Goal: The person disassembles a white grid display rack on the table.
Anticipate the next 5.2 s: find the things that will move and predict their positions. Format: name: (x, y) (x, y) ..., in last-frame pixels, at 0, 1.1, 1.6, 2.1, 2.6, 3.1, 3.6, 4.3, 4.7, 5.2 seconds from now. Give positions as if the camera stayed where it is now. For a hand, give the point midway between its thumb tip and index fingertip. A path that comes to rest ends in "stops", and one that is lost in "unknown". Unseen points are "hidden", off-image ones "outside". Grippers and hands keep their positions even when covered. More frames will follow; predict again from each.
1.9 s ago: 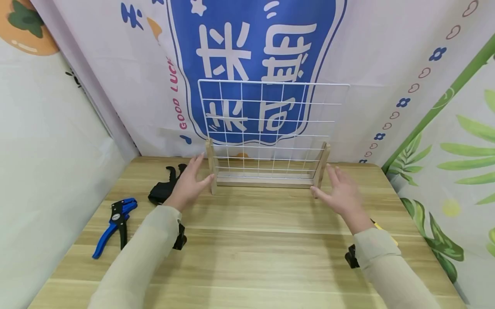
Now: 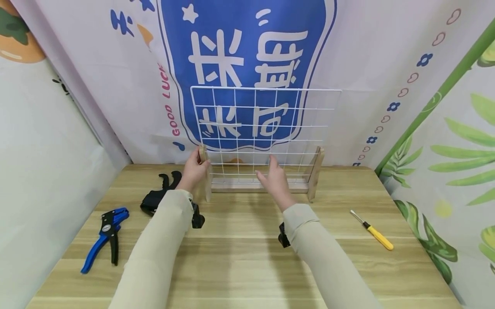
white wire grid panel: (262, 140) (266, 142) (268, 146) (271, 150) (272, 152) (273, 156) (274, 162) (272, 171) (271, 174) (269, 177)
wooden rack stand: (259, 186) (262, 190) (264, 194) (266, 198) (267, 202) (268, 204) (269, 211) (267, 219) (266, 223) (266, 227)
left hand: (200, 153) (202, 161) (203, 168) (205, 176) (205, 182) (205, 188) (203, 195) (199, 205) (197, 209) (194, 214)
right hand: (257, 163) (259, 167) (260, 171) (261, 173) (262, 174) (263, 177) (262, 184) (261, 193) (259, 197) (259, 202)

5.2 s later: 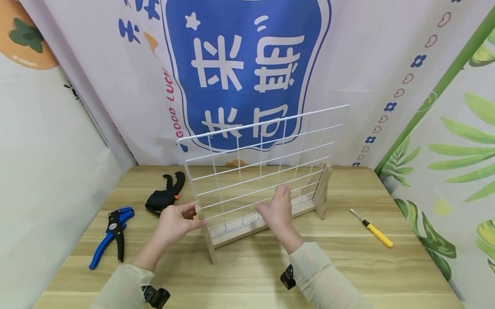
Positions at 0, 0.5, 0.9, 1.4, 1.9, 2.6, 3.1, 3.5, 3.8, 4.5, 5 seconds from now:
white wire grid panel: (269, 176) (268, 178) (269, 177) (268, 176) (267, 173) (267, 169) (267, 165) (267, 161) (267, 159) (267, 156) (267, 154)
left hand: (197, 211) (194, 214) stops
right hand: (260, 200) (258, 201) (258, 199) (259, 197) (258, 196) (257, 192) (258, 190) (258, 187) (259, 186) (259, 183) (260, 182)

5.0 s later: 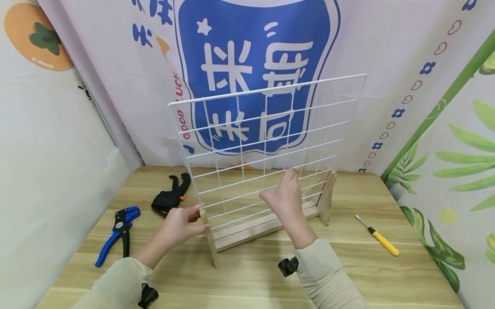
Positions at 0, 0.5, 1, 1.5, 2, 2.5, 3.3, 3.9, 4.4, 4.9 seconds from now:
white wire grid panel: (273, 157) (273, 153) (273, 151) (273, 147) (273, 143) (273, 141) (272, 138) (268, 131) (271, 133) (289, 148)
right hand: (265, 184) (266, 182) (266, 181) (265, 177) (265, 174) (264, 172) (265, 170) (264, 162) (270, 168) (283, 176)

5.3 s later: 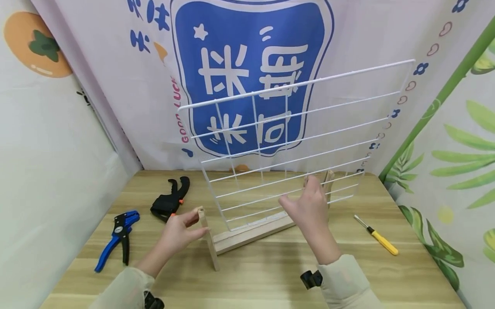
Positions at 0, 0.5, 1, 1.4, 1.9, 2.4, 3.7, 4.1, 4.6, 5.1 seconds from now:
white wire grid panel: (298, 160) (314, 162) (323, 174) (320, 178) (314, 184) (310, 189) (304, 197) (302, 199) (301, 202) (301, 204)
wooden rack stand: (266, 229) (265, 227) (258, 223) (244, 219) (231, 218) (223, 215) (206, 213) (205, 209) stops
left hand: (199, 218) (200, 215) (189, 215) (175, 214) (164, 217) (159, 218) (153, 232) (156, 232) stops
right hand: (287, 189) (301, 195) (309, 202) (308, 205) (306, 207) (305, 208) (298, 214) (296, 216) stops

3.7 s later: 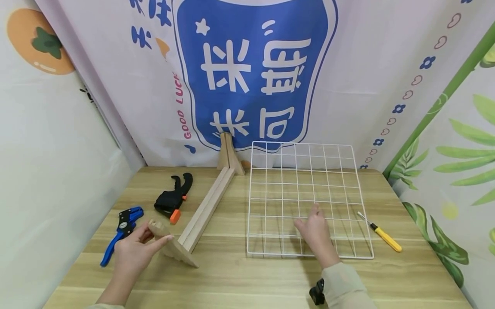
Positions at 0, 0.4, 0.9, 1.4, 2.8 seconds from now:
white wire grid panel: (306, 194) (305, 195) (303, 198) (303, 201) (301, 204)
right hand: (300, 211) (298, 212) (295, 212) (295, 214) (289, 217)

